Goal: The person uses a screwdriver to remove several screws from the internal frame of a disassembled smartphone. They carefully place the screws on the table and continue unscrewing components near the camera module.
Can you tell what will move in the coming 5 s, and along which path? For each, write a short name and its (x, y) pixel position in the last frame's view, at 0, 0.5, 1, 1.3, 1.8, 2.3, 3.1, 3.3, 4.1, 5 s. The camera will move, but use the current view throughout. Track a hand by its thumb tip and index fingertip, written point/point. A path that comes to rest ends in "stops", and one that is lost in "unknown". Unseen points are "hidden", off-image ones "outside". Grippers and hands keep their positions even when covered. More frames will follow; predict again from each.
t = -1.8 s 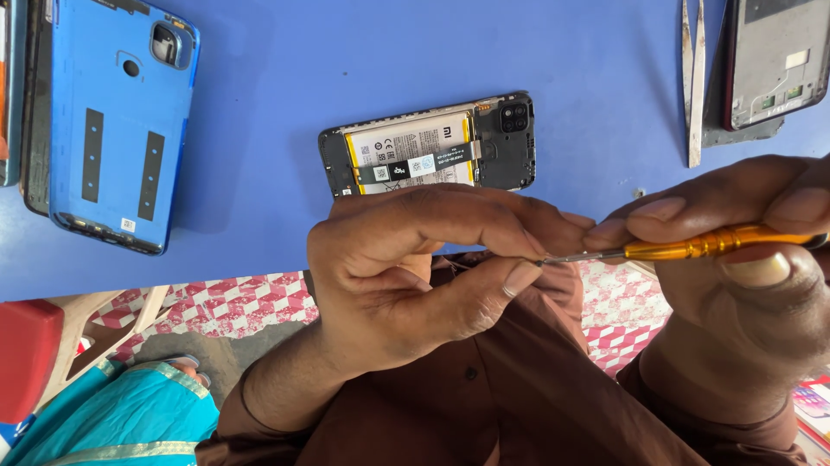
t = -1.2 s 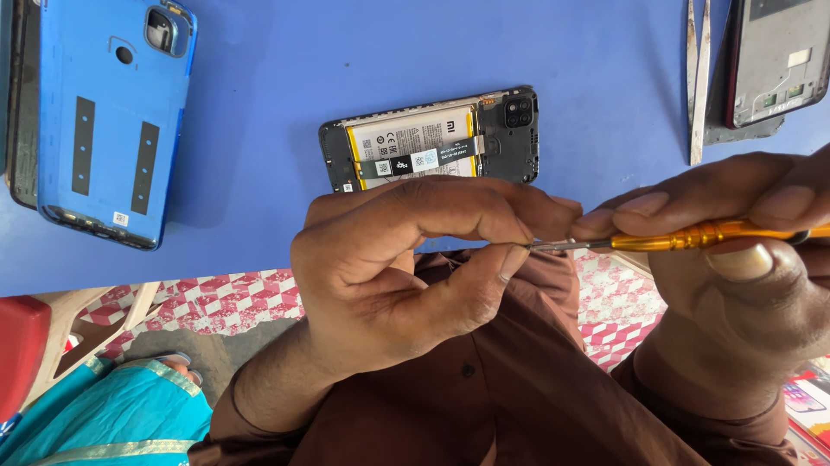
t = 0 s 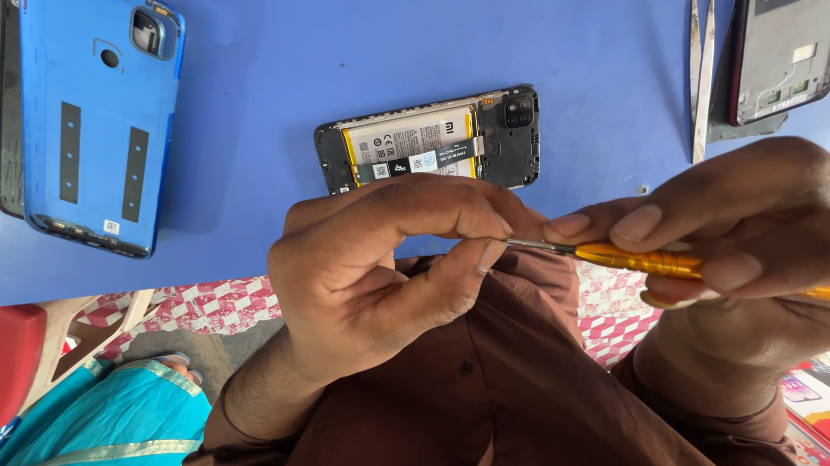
orange precision screwdriver: (674, 265) (683, 269) (684, 264) (682, 241) (670, 223) (639, 173) (670, 151) (661, 157) (596, 188) (588, 195)
opened black smartphone with exposed battery: (428, 145) (428, 145) (428, 145) (428, 145) (428, 145) (428, 145) (431, 153) (435, 154) (426, 162) (420, 166)
tiny screw: (504, 241) (517, 255) (523, 254) (527, 244) (529, 233) (523, 231) (555, 185) (549, 180) (501, 175) (500, 176)
left hand: (494, 251)/(491, 222) (502, 252)/(504, 218) (508, 254)/(509, 222) (516, 252)/(513, 214) (521, 244)/(512, 207) (539, 250)/(535, 187) (443, 185)/(443, 167) (436, 182)/(446, 163) (391, 186)/(389, 153) (387, 191)/(387, 162)
right hand: (711, 274)/(730, 271) (718, 293)/(721, 242) (716, 277)/(716, 232) (722, 249)/(699, 212) (694, 222)/(689, 192) (658, 181)/(662, 138) (668, 140)/(662, 127) (654, 143)/(647, 132) (580, 167)/(574, 166) (568, 166)/(569, 173)

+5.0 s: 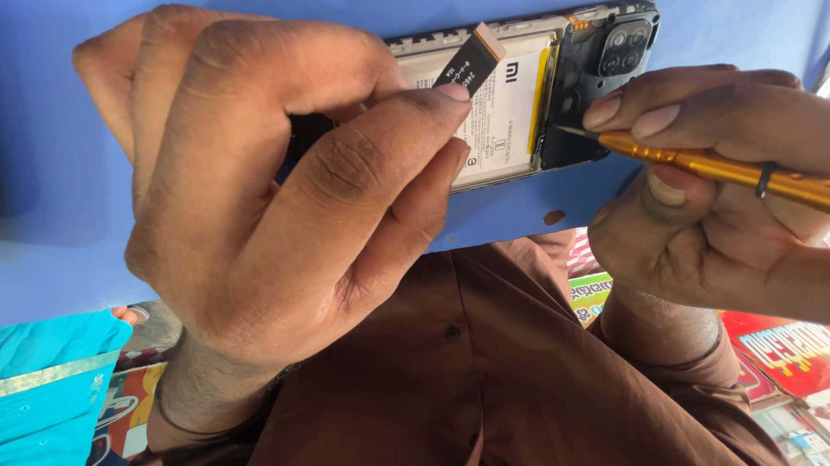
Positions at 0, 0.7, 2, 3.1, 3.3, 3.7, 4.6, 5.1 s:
orange precision screwdriver: (700, 163) (676, 172) (559, 113) (524, 122) (526, 126) hidden hidden (623, 111)
opened black smartphone with exposed battery: (469, 114) (463, 124) (295, 185) (317, 135) (329, 128) (339, 131) (356, 123) (355, 123)
left hand: (403, 154)/(422, 109) (399, 162)/(417, 119) (336, 189)/(320, 181) (374, 182)/(329, 140) (393, 194)/(335, 134) (398, 202)/(343, 129) (405, 198)/(351, 124) (407, 193)/(350, 120)
right hand: (682, 118)/(666, 127) (636, 161)/(652, 140) (614, 177)/(700, 175) (633, 154)/(620, 121) (572, 184)/(611, 129) (608, 192)/(605, 122) (627, 172)/(602, 116) (656, 184)/(629, 114)

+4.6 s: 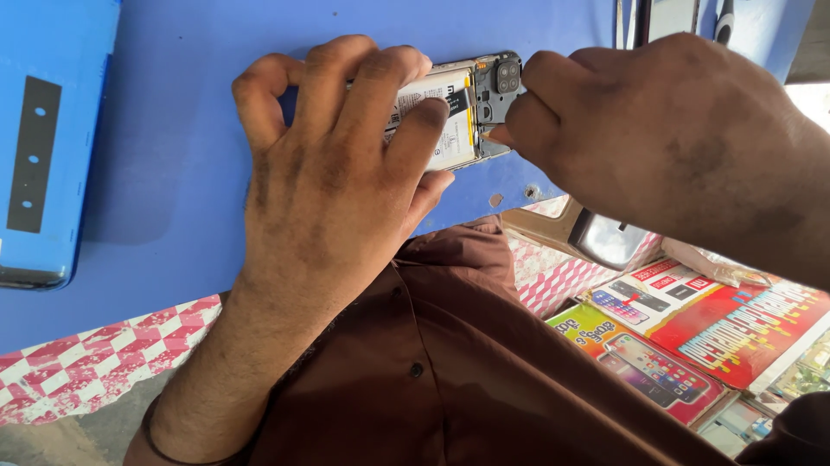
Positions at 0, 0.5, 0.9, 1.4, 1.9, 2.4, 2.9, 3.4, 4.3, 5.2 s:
orange precision screwdriver: hidden (553, 109) (563, 111) (575, 114) (590, 118) (640, 69) (684, 27) (644, 2) outside outside
opened black smartphone with exposed battery: (428, 116) (427, 117) (425, 117) (427, 117) (415, 125) (434, 128) (446, 128) (454, 131) (449, 111) (446, 104)
left hand: (438, 182)/(413, 126) (440, 178)/(413, 124) (441, 181)/(416, 125) (437, 177)/(414, 120) (430, 183)/(417, 126) (462, 186)/(449, 107) (497, 175)/(481, 109) (471, 122)/(476, 111) (474, 121)/(442, 78) (455, 111)/(425, 44)
right hand: (567, 137)/(546, 109) (583, 145)/(557, 108) (591, 134)/(545, 104) (567, 141)/(540, 118) (532, 132)/(533, 112) (693, 75)/(675, 65) (627, 56)/(611, 51) (609, 33)/(594, 33) outside outside

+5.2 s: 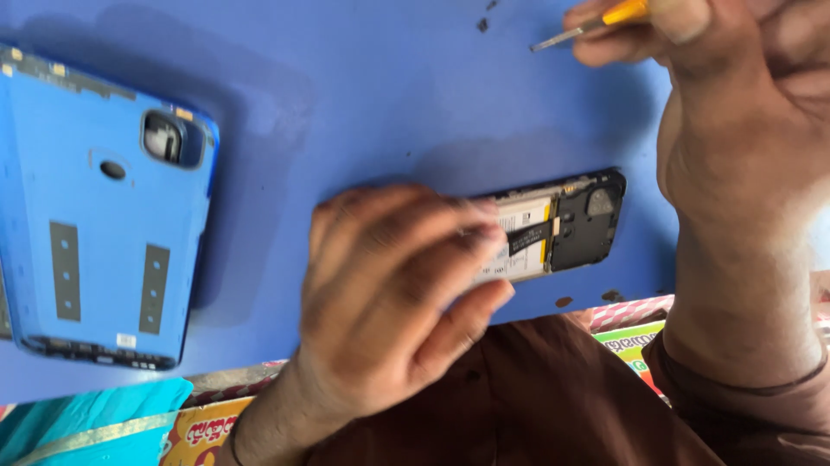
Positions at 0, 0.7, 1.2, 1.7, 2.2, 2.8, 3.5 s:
orange precision screwdriver: (628, 12) outside outside outside (829, 333) (805, 329) (774, 319)
tiny screw: (533, 48) (638, 347) (655, 346) (650, 330) (645, 324) (631, 309) (616, 297)
left hand: (507, 276)/(479, 227) (634, 353)/(640, 330) (663, 354)/(677, 352) (667, 335)/(679, 341) (665, 328)/(673, 331) (646, 314)/(654, 318) (624, 302)/(637, 308)
right hand: (673, 30)/(664, 42) outside/(773, 285) outside/(798, 302) outside/(784, 307) (806, 299)/(770, 293) (771, 307)/(764, 296) (744, 298)/(736, 285)

